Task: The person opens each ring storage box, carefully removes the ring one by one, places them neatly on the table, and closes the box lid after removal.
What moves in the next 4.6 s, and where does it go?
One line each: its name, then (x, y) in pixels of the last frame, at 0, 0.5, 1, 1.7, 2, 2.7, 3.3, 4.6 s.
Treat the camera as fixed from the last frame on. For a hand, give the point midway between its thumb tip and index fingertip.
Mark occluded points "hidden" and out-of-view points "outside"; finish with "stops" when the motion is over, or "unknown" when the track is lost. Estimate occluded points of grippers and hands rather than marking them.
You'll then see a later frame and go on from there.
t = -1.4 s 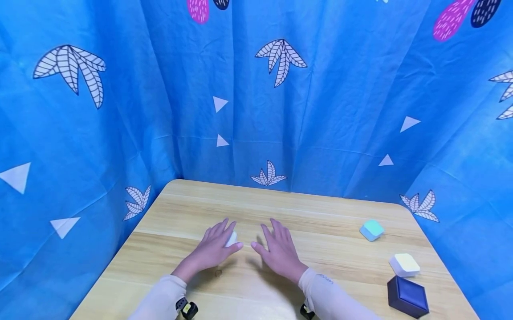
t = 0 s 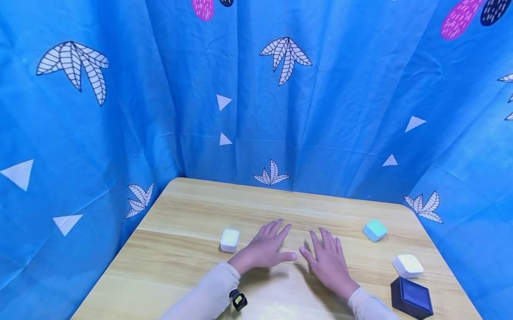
right hand: (303, 240) (322, 242) (341, 243) (368, 251) (381, 258) (408, 273) (422, 288) (420, 300)

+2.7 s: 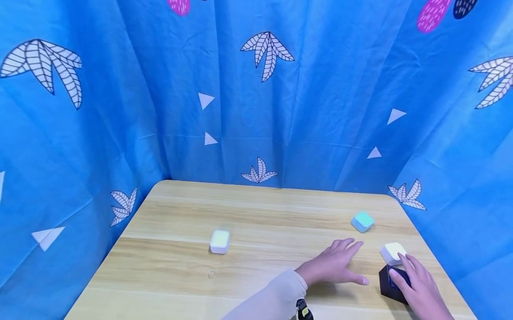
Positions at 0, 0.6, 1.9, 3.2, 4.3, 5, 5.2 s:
dark blue ring box: (394, 284) (400, 283) (398, 284) (384, 281) (367, 278) (350, 273) (345, 271)
left hand: (365, 263) (382, 272) (390, 281) (374, 277) (354, 275) (339, 269) (334, 267)
right hand: (394, 262) (407, 275) (406, 287) (391, 283) (370, 278) (354, 273) (349, 271)

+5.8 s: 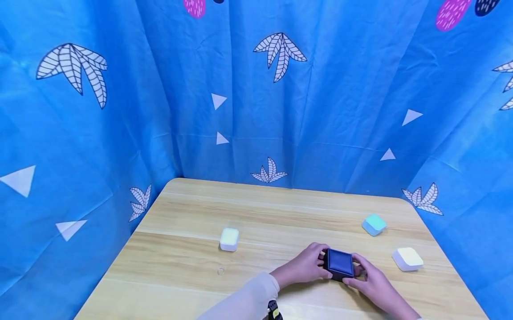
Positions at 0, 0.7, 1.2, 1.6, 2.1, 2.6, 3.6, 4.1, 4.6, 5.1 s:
dark blue ring box: (339, 265) (322, 259) (312, 256) (304, 254) (298, 252) (289, 250) (277, 245) (272, 242) stops
left hand: (329, 264) (313, 258) (302, 255) (294, 253) (288, 252) (279, 250) (265, 246) (260, 243) stops
right hand: (343, 268) (326, 261) (315, 258) (307, 256) (300, 255) (292, 254) (282, 248) (277, 250) stops

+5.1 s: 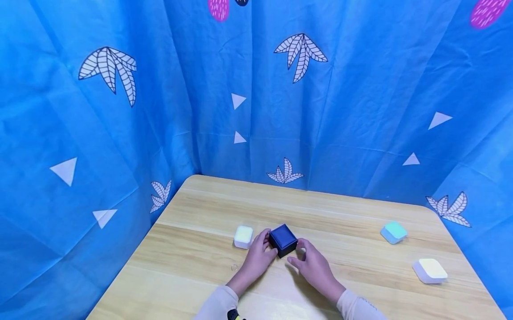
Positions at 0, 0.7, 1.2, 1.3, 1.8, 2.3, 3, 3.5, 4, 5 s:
right hand: (289, 251) (287, 252) (286, 254) (286, 254) (289, 244) (286, 238) (285, 238) (290, 238) (291, 235) (289, 234)

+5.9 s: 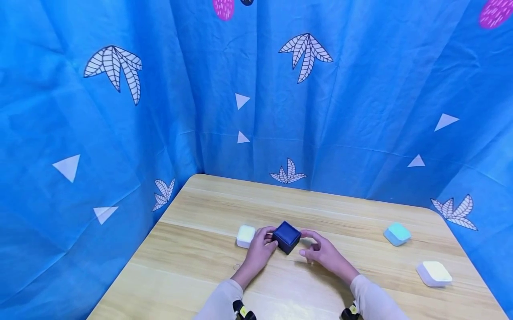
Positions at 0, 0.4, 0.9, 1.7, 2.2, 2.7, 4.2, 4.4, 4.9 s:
right hand: (296, 243) (297, 247) (295, 250) (294, 255) (291, 243) (288, 241) (291, 230) (291, 229) (291, 226)

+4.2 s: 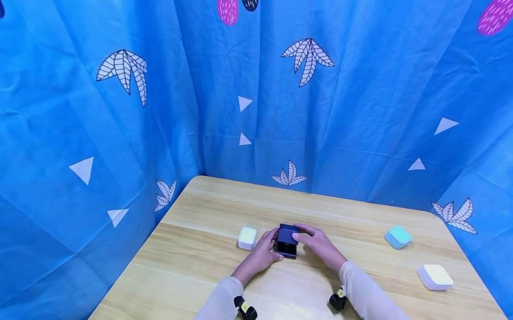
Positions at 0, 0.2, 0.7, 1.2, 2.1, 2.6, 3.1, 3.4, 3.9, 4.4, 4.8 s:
small silver ring: hidden (287, 245) (287, 245) (287, 245) (287, 245) (287, 245) (287, 245) (288, 245) (289, 245) (289, 250) (288, 262)
right hand: (291, 231) (292, 229) (292, 226) (298, 225) (288, 246) (284, 246) (284, 246) (284, 246) (284, 244) (284, 250) (282, 263)

